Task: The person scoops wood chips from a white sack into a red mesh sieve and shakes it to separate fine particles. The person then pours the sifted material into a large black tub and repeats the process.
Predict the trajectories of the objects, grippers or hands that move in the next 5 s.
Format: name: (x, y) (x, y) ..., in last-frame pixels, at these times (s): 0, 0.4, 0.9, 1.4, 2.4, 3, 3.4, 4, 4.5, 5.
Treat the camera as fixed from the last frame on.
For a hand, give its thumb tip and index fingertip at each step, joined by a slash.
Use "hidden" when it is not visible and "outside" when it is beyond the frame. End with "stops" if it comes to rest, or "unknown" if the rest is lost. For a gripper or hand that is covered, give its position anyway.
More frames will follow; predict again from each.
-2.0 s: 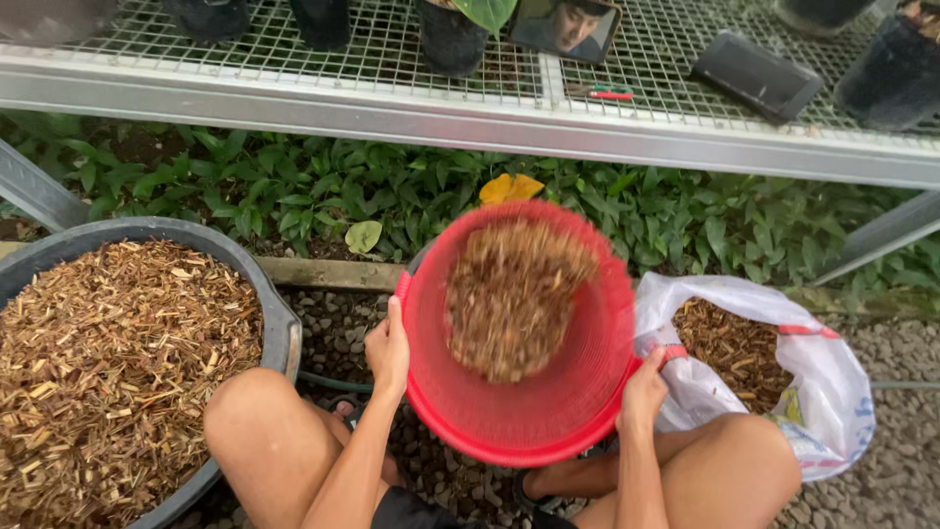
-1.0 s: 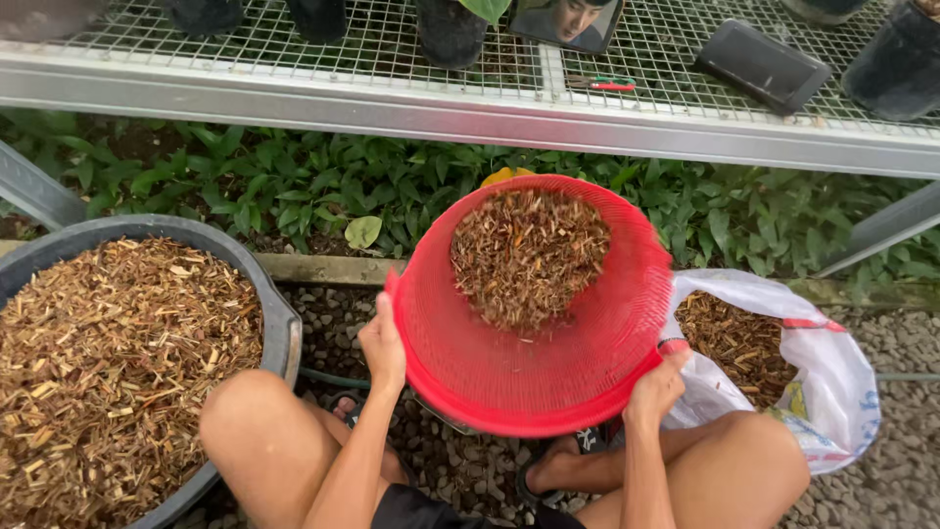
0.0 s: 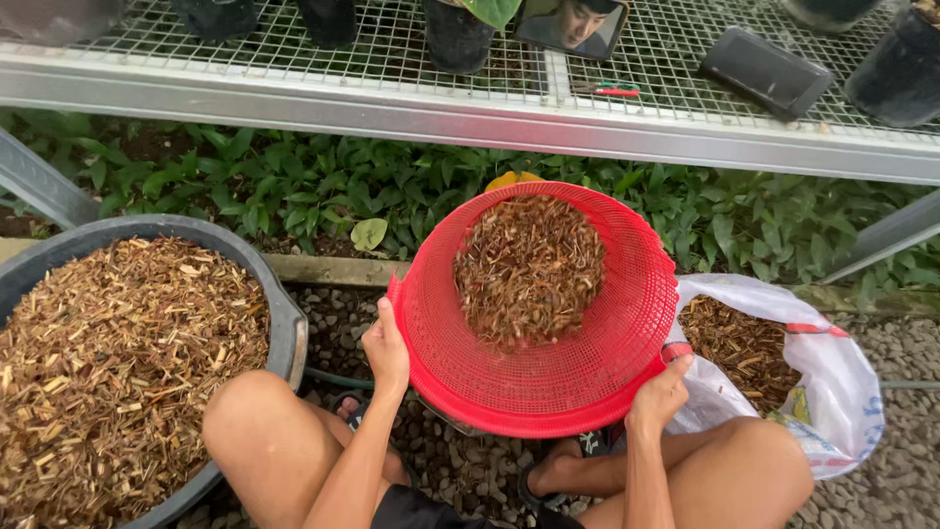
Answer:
red mesh sieve: (535, 309) (522, 332) (522, 335) (520, 347) (525, 325) (529, 316) (530, 309) (532, 309) (524, 322) (517, 343)
right hand: (686, 359)/(650, 380) (670, 353)/(635, 372) (664, 348)/(636, 372) (656, 355)/(626, 375) (676, 356)/(648, 367) (679, 358)/(645, 369) (688, 359)/(653, 383) (688, 353)/(649, 363) (674, 354)/(639, 377) (662, 353)/(633, 379)

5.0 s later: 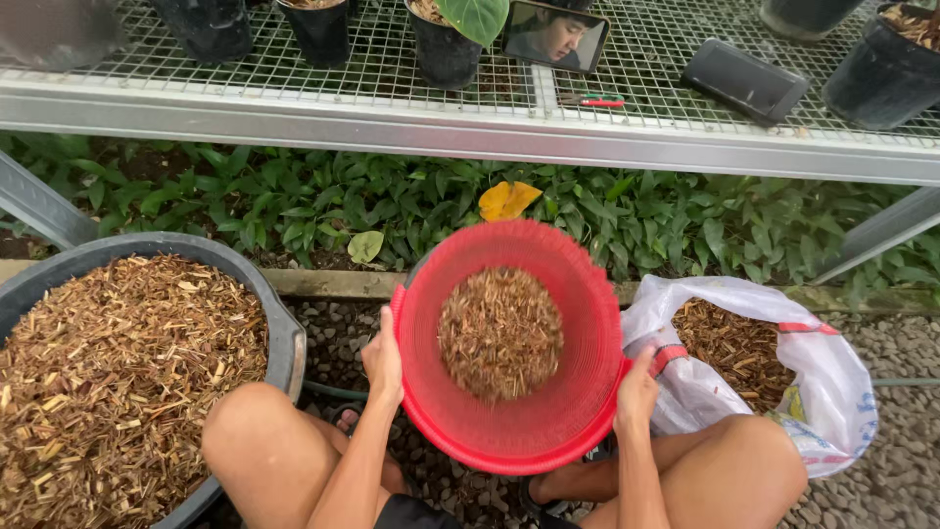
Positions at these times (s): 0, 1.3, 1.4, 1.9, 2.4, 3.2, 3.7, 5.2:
red mesh sieve: (510, 347) (520, 316) (520, 310) (519, 318) (514, 337) (525, 312) (525, 303) (510, 352)
right hand: (653, 351)/(627, 379) (672, 353)/(642, 380) (669, 353)/(638, 372) (669, 354)/(636, 377) (661, 349)/(629, 373) (674, 354)/(639, 364) (680, 356)/(646, 366) (646, 353)/(618, 369)

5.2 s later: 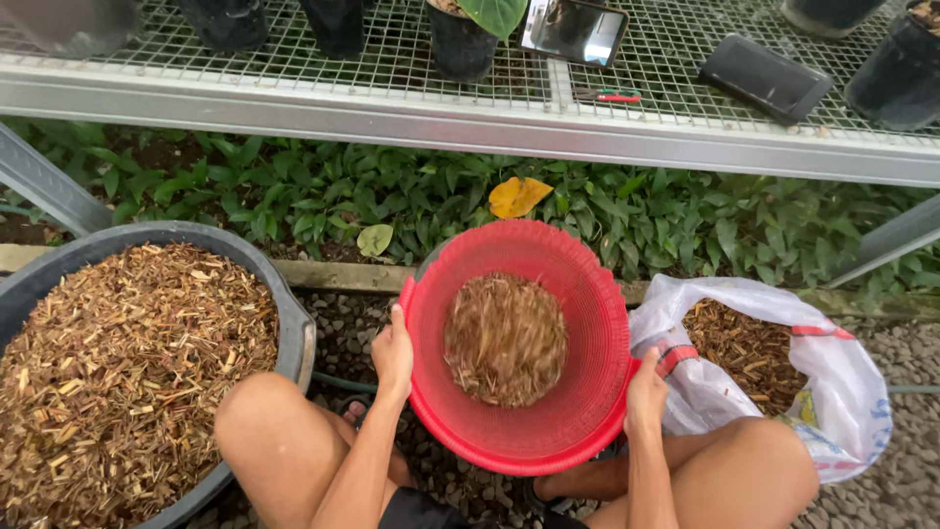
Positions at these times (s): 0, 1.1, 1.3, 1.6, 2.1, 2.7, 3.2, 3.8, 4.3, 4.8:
red mesh sieve: (519, 347) (517, 345) (518, 336) (528, 312) (538, 297) (534, 301) (529, 312) (529, 308) (518, 337) (516, 344)
left hand: (395, 306)/(407, 344) (397, 302)/(407, 343) (393, 300)/(403, 339) (389, 302)/(408, 330) (375, 299)/(395, 331) (374, 304)/(407, 316) (379, 296)/(407, 323) (380, 297)/(409, 319) (382, 304)/(404, 337) (392, 305)/(405, 344)
right hand: (656, 351)/(627, 366) (655, 347)/(628, 359) (664, 347)/(635, 366) (674, 347)/(644, 372) (691, 352)/(657, 358) (690, 353)/(656, 361) (686, 354)/(647, 376) (687, 352)/(650, 367) (663, 348)/(634, 376) (651, 346)/(621, 364)

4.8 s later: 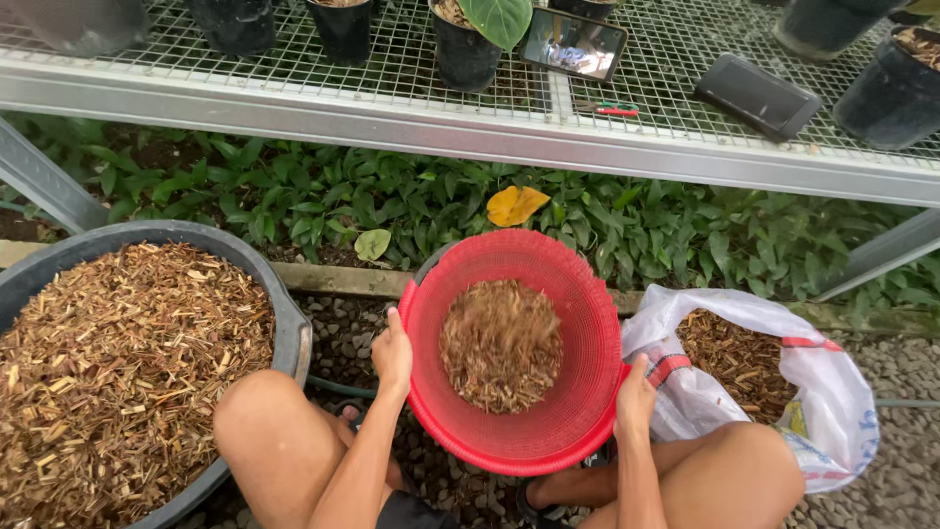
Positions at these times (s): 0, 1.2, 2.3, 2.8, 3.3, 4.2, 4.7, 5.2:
red mesh sieve: (513, 351) (515, 347) (525, 326) (535, 304) (522, 331) (523, 321) (533, 301) (526, 322)
left hand: (391, 310)/(403, 349) (399, 308)/(405, 347) (392, 307)/(404, 341) (379, 305)/(394, 340) (388, 306)/(412, 326) (386, 303)/(394, 344) (376, 304)/(395, 333) (383, 304)/(412, 311)
right hand: (646, 356)/(616, 373) (651, 360)/(622, 386) (665, 358)/(637, 386) (683, 364)/(647, 375) (669, 359)/(637, 381) (665, 358)/(634, 381) (683, 366)/(646, 373) (676, 362)/(643, 380)

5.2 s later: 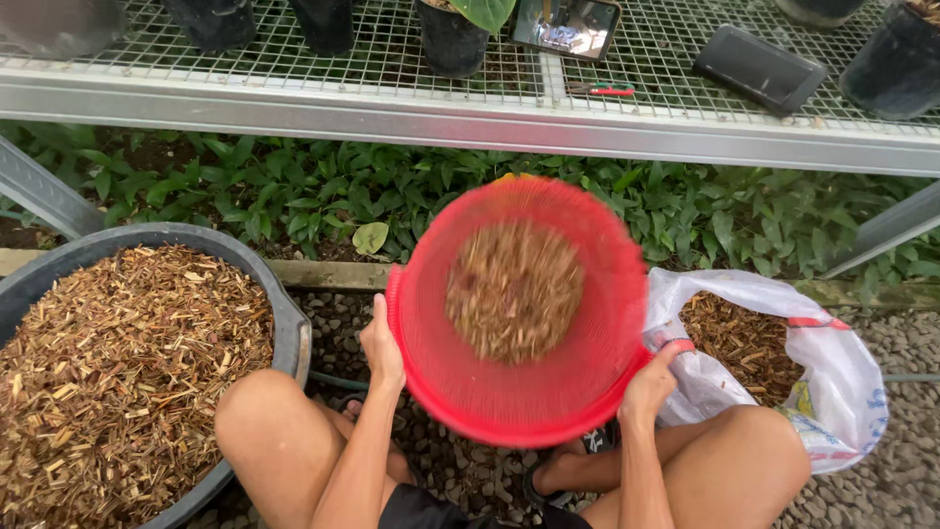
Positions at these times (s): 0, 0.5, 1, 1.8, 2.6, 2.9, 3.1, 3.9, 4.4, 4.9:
red mesh sieve: (521, 312) (513, 339) (515, 334) (515, 338) (539, 314) (528, 280) (515, 276) (503, 304) (501, 302) (521, 312)
left hand: (376, 299)/(406, 305) (392, 299)/(403, 335) (390, 301)/(403, 335) (391, 300)/(400, 336) (399, 306)/(428, 316) (406, 310)/(431, 315) (405, 312)/(430, 316) (414, 228)/(417, 266) (517, 203)/(511, 246) (381, 273)/(409, 273)
right hand: (674, 346)/(641, 365) (653, 347)/(619, 360) (657, 344)/(633, 359) (651, 345)/(624, 361) (674, 280)/(665, 310) (619, 194)/(633, 230) (588, 181)/(607, 219) (592, 347)/(585, 369) (565, 360)/(547, 371) (659, 305)/(654, 304)

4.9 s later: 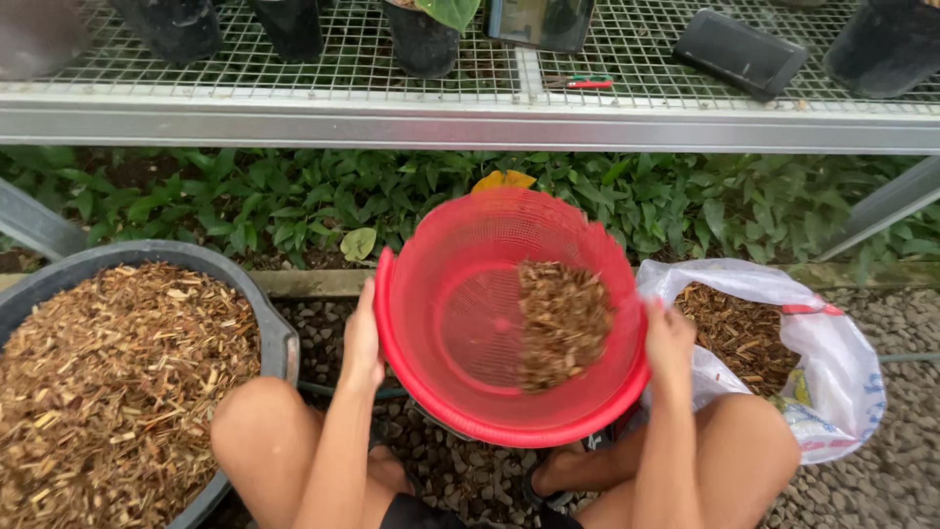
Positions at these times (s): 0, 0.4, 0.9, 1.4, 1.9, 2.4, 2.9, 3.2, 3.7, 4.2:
red mesh sieve: (513, 316) (543, 294) (508, 281) (483, 287) (490, 311) (479, 330) (521, 315) (530, 308) (505, 303) (497, 319)
left hand: (368, 281)/(397, 280) (418, 328)/(442, 331) (373, 316)/(394, 305) (317, 302)/(362, 303) (388, 200)/(431, 227) (412, 185)/(457, 217) (381, 309)/(405, 309) (411, 327)/(433, 331) (354, 322)/(389, 336) (352, 317)/(376, 317)
right hand: (653, 303)/(648, 303) (642, 201)/(652, 199) (619, 250)/(630, 243) (606, 327)/(604, 326) (579, 357)/(578, 373) (576, 379)/(580, 402) (640, 266)/(646, 269) (622, 233)/(636, 231) (633, 315)/(631, 334) (645, 341)/(623, 361)

